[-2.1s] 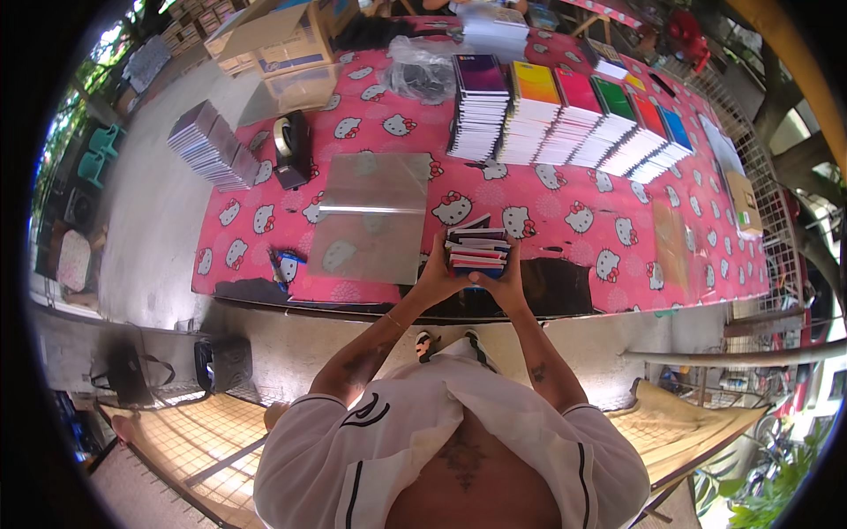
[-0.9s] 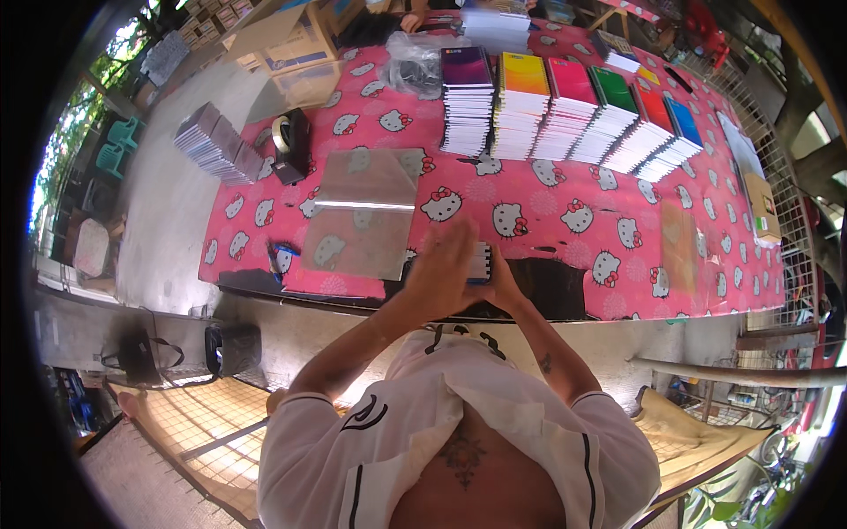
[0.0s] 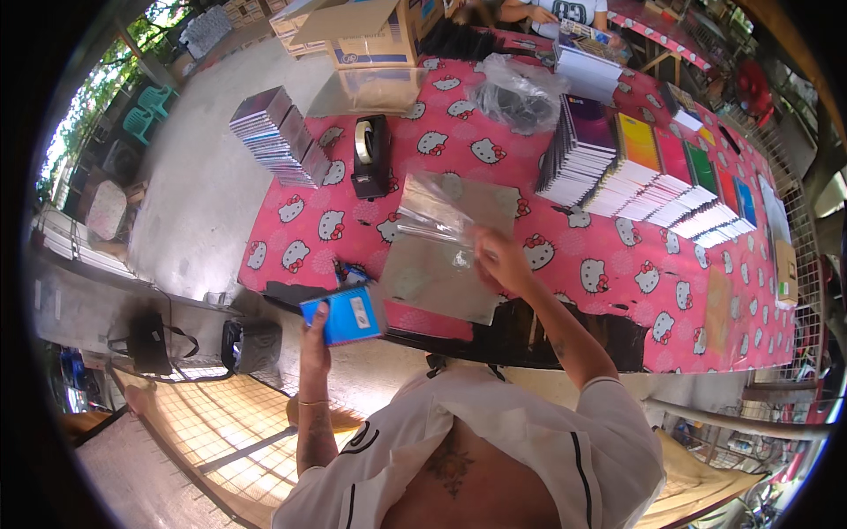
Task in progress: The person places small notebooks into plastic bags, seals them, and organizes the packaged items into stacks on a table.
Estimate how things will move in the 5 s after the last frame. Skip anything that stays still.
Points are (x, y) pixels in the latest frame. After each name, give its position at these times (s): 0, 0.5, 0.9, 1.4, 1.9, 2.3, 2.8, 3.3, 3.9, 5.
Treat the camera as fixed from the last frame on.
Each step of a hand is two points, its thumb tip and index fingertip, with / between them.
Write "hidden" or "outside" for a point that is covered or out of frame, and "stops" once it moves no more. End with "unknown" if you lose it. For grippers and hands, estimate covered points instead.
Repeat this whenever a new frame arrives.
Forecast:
bundle of small spiral notebooks: (344, 315) (379, 231) (454, 247) (452, 246) stops
clear plastic wrapper: (439, 222) (446, 260) (445, 281) (441, 281) (448, 262) (449, 264) (449, 259) (455, 250) (454, 237) (458, 232)
left hand: (320, 308)/(324, 297) (363, 218)/(363, 223) (454, 228)/(426, 235) (406, 293)/(403, 291) (412, 265)/(414, 260) (408, 279)/(412, 277) (413, 249)/(416, 244) (416, 236)/(419, 238) (422, 211)/(425, 210) (462, 200)/(460, 193)
right hand: (479, 252)/(479, 246) (483, 278)/(490, 249) (485, 278)/(492, 246) (473, 321)/(471, 312) (490, 277)/(492, 268) (482, 299)/(485, 287) (476, 287)/(491, 262) (494, 251)/(491, 254) (431, 279)/(439, 250) (437, 274)/(439, 248)

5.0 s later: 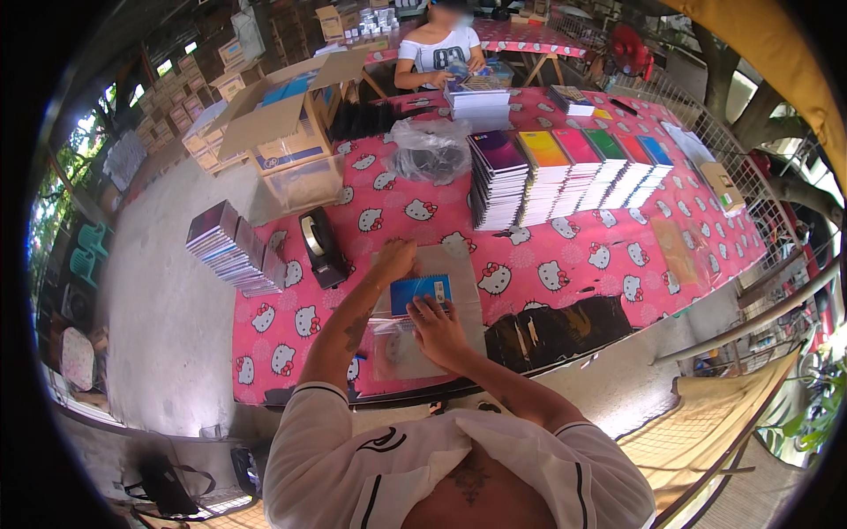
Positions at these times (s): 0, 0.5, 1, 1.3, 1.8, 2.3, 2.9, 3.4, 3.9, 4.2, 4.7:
clear plastic wrapper: (421, 288) (419, 287) (424, 285) (422, 286) (421, 282) (416, 288) (415, 285) (410, 299) (419, 297) (405, 298) (412, 299)
left hand: (413, 260)/(409, 254) (411, 256)/(410, 253) (416, 258)/(414, 251) (417, 260)/(416, 252) (419, 296)/(421, 294) (416, 302)/(421, 295) (414, 304)/(417, 294) (324, 279)/(310, 274) (412, 307)/(412, 298) (409, 304)/(410, 299) (406, 322)/(411, 313)

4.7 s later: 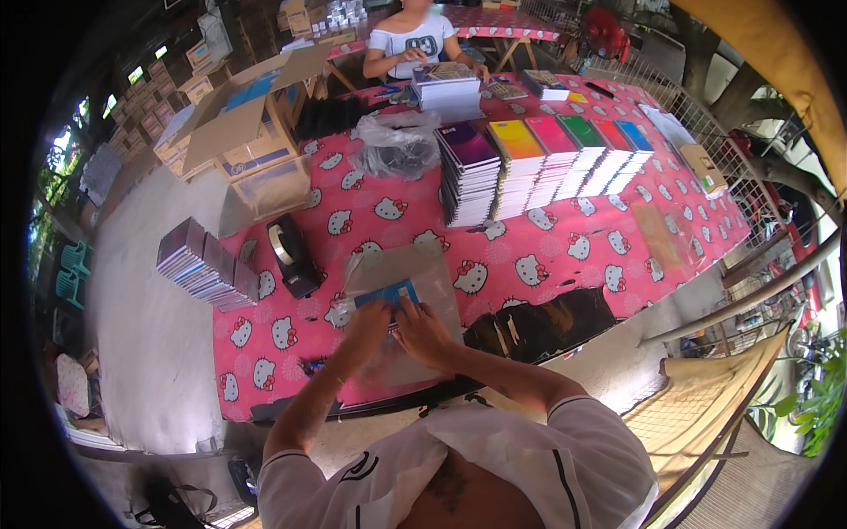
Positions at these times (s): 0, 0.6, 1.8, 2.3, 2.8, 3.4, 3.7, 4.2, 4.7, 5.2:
bundle of small spiral notebooks: (389, 302) (393, 304) (394, 300) (386, 303) (397, 297) (387, 312) (380, 316) (370, 312) (400, 303) (393, 307)
clear plastic wrapper: (389, 302) (390, 305) (394, 300) (383, 304) (397, 305) (391, 316) (383, 320) (371, 317) (400, 307) (396, 311)
left hand: (385, 325)/(389, 316) (292, 281)/(284, 275) (394, 307)/(378, 314) (406, 325)/(396, 316) (311, 289)/(296, 281) (299, 284)/(297, 282) (291, 286)/(290, 288) (356, 302)/(360, 290) (390, 282)/(387, 260) (376, 289)/(374, 270)
right hand: (398, 337)/(396, 310) (407, 330)/(403, 306) (408, 333)/(404, 311) (383, 297)/(379, 281) (408, 307)/(396, 286) (376, 318)/(371, 299) (369, 324)/(362, 299) (373, 322)/(368, 294) (405, 327)/(391, 307) (383, 278)/(376, 263)

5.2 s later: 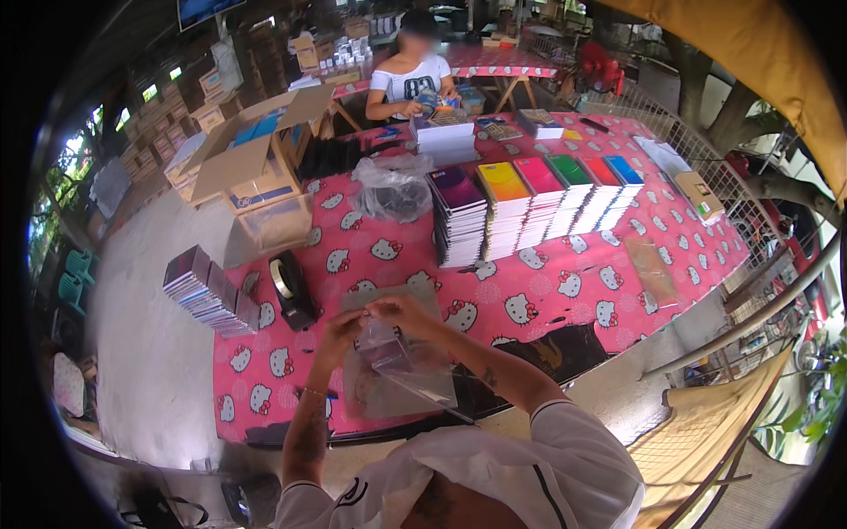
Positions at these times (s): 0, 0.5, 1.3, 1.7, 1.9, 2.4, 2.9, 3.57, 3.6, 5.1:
left hand: (365, 329)/(364, 311) (370, 348)/(368, 332) (363, 344)/(360, 331) (368, 324)/(354, 307) (297, 309)/(291, 312) (279, 331)/(278, 335) (369, 316)/(363, 322) (387, 349)/(373, 311) (387, 347)/(374, 309) (293, 322)/(289, 324)
right hand: (371, 318)/(365, 305) (385, 345)/(377, 334) (378, 338)/(375, 329) (379, 325)/(382, 305) (376, 325)/(378, 309) (376, 326)/(378, 310) (374, 327)/(377, 304) (376, 379)/(372, 379) (375, 380)/(371, 380) (415, 441)/(408, 441)

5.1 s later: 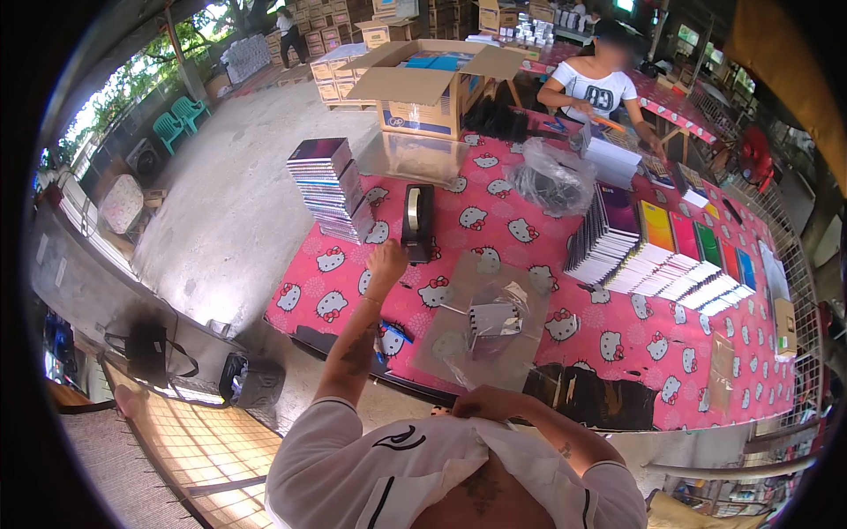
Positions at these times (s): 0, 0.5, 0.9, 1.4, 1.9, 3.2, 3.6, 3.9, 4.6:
clear plastic wrapper: (495, 315) (473, 326) (478, 327) (489, 323) (479, 314) (482, 321) (482, 324) (486, 325) (481, 313)
left hand: (402, 251)/(396, 251) (449, 297)/(458, 289) (458, 311)/(470, 303) (478, 307)/(489, 304) (485, 296)/(483, 269) (398, 237)/(395, 238) (385, 253)/(380, 255) (485, 300)/(487, 288) (465, 330)/(453, 285)
right hand: (462, 416)/(454, 413) (476, 325)/(480, 309) (489, 313)/(487, 300) (504, 346)/(503, 322) (496, 309)/(497, 290) (488, 312)/(491, 294) (491, 313)/(495, 294) (495, 311)/(500, 292) (494, 345)/(492, 331)

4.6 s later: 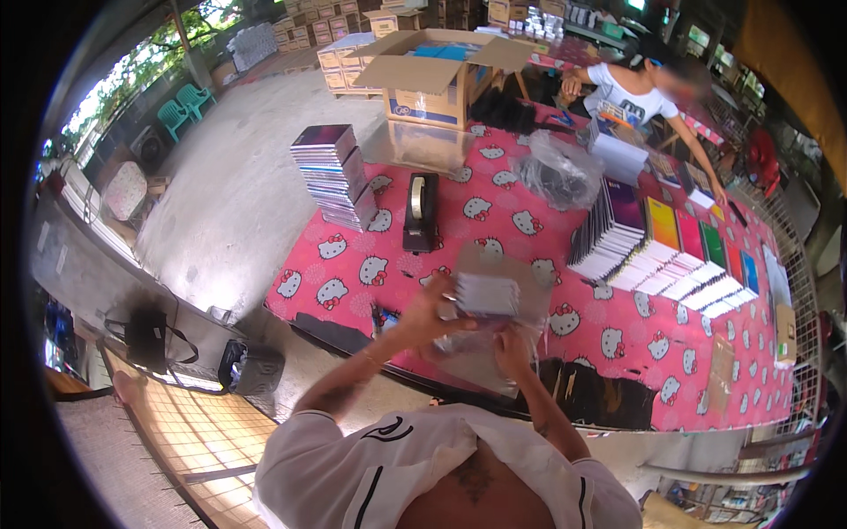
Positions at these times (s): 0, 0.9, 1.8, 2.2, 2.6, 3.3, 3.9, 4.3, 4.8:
bundle of small spiral notebooks: (484, 304) (318, 129) stops
clear plastic wrapper: (484, 304) (318, 129) stops
blue notebook: (750, 272) (750, 272) (750, 272) (750, 272) (750, 272) (750, 272) (751, 273) (684, 367) (685, 372)
red notebook: (735, 261) (735, 261) (735, 261) (735, 261) (735, 261) (735, 261) (735, 261) (739, 310) (704, 372)
left hand: (468, 320)/(457, 274) (278, 121)/(286, 134) (286, 159)/(300, 162) (281, 162)/(293, 163) (380, 265)/(378, 254) (400, 325)/(395, 307) (716, 295)/(726, 269) (730, 312)/(738, 304) (662, 249)/(674, 232)
right hand: (496, 337)/(495, 323) (481, 351)/(489, 329) (481, 350)/(489, 329) (482, 349)/(490, 325) (479, 338)/(487, 311) (507, 338)/(512, 317) (747, 293)/(749, 283) (669, 384)/(670, 376) (682, 264)/(683, 243)

